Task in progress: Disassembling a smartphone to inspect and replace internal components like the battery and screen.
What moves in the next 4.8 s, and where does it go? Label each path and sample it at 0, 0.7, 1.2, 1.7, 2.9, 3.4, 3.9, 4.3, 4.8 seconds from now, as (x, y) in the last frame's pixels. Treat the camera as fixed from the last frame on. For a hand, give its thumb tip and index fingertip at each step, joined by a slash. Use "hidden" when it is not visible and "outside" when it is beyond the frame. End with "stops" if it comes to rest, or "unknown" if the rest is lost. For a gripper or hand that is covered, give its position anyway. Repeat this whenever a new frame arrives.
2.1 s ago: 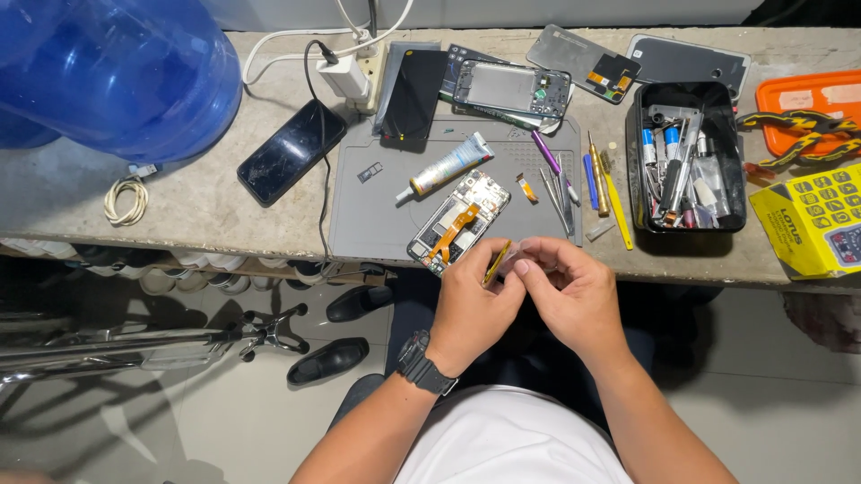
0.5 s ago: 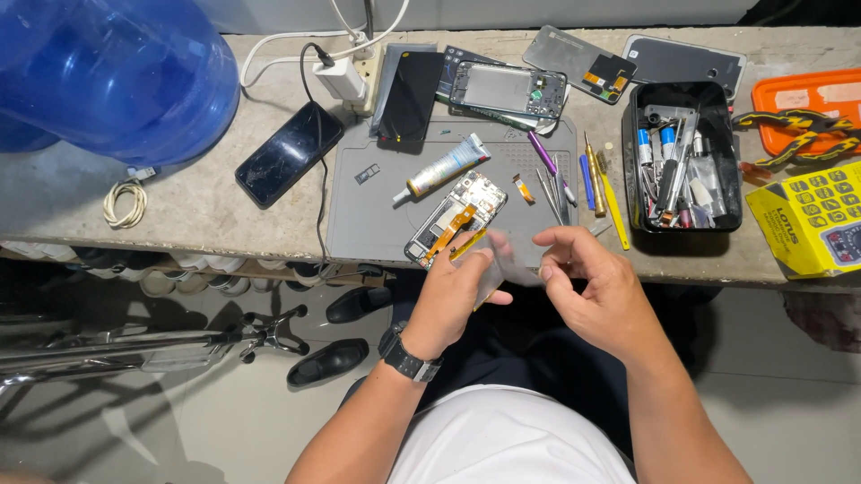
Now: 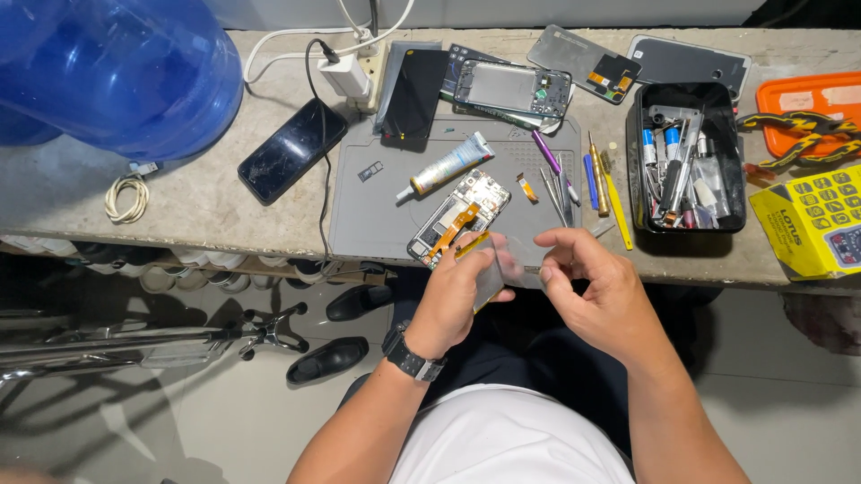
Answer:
silver phone battery with yellow edges and green tab: (483, 273) (489, 279) (511, 281) (517, 282) (511, 277) (515, 277) (511, 269) (505, 262) (500, 263)
left hand: (491, 252)/(504, 242) (471, 242)/(509, 234) (487, 244)/(501, 249) (497, 247)/(509, 255) (512, 263)/(513, 245) (519, 263)/(519, 245) (510, 255)/(511, 239) (500, 249)/(497, 232) (499, 251)/(495, 235)
right hand: (550, 274)/(535, 243) (542, 283)/(528, 253) (554, 284)/(537, 251) (549, 271)/(536, 266) (550, 271)/(540, 265) (550, 256)/(540, 260) (561, 254)/(550, 247) (542, 272)/(535, 273) (544, 270)/(540, 283)

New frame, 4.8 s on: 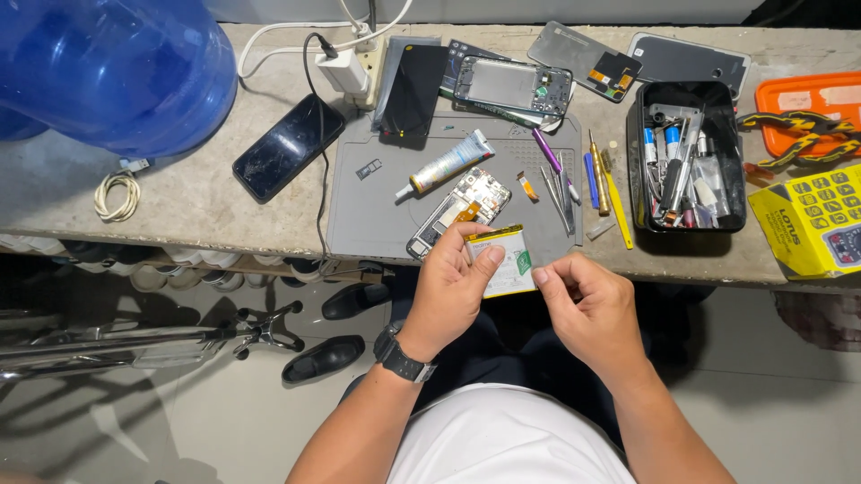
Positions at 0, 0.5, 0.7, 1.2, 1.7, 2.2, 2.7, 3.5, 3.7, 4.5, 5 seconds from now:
silver phone battery with yellow edges and green tab: (502, 262) (502, 256) (511, 261) (504, 291) (493, 272) (431, 243) (392, 237) (476, 242) (497, 245) (514, 111) (519, 70)
left hand: (501, 250)/(496, 234) (497, 243)/(491, 221) (507, 252)/(501, 228) (500, 272)/(497, 254) (482, 263)/(483, 234) (419, 239)/(401, 210) (379, 234)/(370, 211) (454, 243)/(449, 212) (485, 244)/(484, 211) (402, 210)/(401, 198) (413, 215)/(410, 204)
right hand: (545, 269)/(542, 282) (544, 269)/(555, 243) (528, 275)/(538, 248) (532, 280)/(524, 273) (524, 260)/(518, 243) (526, 208)/(516, 204) (515, 225)/(512, 219) (522, 217)/(519, 196) (525, 229)/(514, 219) (554, 114)/(547, 107) (548, 70)/(548, 65)

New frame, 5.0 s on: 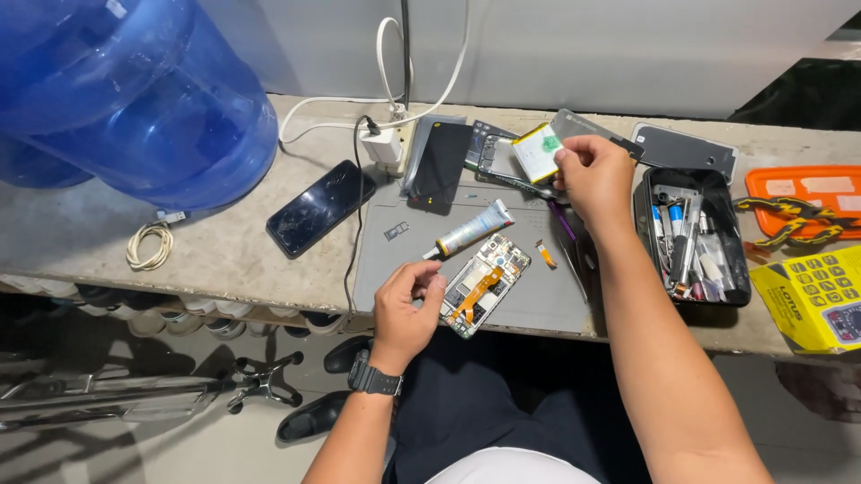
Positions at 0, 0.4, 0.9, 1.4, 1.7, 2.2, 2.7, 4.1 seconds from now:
left hand: (441, 278)/(438, 267) (459, 287)/(445, 267) (500, 329)/(470, 271) (492, 334)/(469, 266) (496, 319)/(465, 260) (467, 285)/(479, 256) (460, 283)/(481, 263) (450, 298)/(475, 272)
right hand: (563, 152)/(563, 148) (559, 163)/(562, 158) (557, 261)/(552, 253) (538, 278)/(535, 276) (540, 277)/(536, 273) (513, 292)/(515, 267) (496, 305)/(494, 277) (505, 294)/(503, 291)

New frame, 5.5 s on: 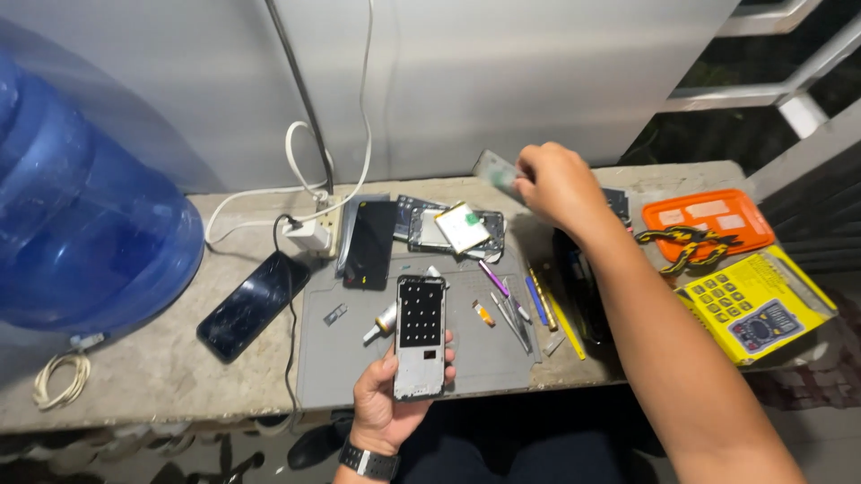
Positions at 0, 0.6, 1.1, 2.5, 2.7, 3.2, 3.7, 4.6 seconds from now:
phone display panel with silver back and black front: (502, 175) (479, 337) (476, 345) (521, 356) (520, 353) (518, 353) (517, 348) (496, 171)
right hand: (520, 181)/(525, 179) (488, 335)/(486, 324) (482, 339)/(479, 327) (493, 341)/(482, 342) (492, 341)/(484, 340) (493, 340)/(480, 338) (498, 334)/(476, 337) (505, 155)/(503, 150)

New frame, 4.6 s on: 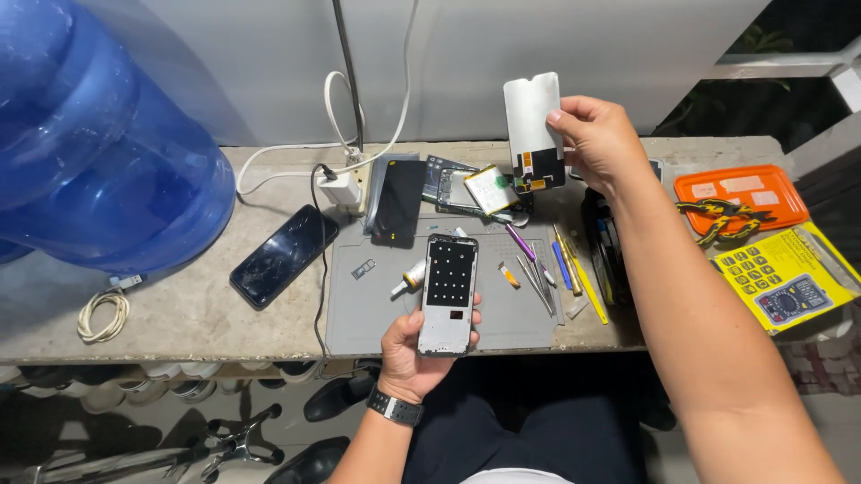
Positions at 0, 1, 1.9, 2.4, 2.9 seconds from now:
phone display panel with silver back and black front: (534, 130) (501, 157) (528, 162) stops
left hand: (425, 316)/(446, 279) (424, 315)/(445, 280) (426, 317)/(453, 280) (425, 280)/(474, 278) (432, 265)/(479, 274)
right hand: (544, 115)/(541, 110) (524, 165)/(523, 170) (474, 268)/(470, 261) (485, 267)/(480, 261) (489, 270)/(479, 261)

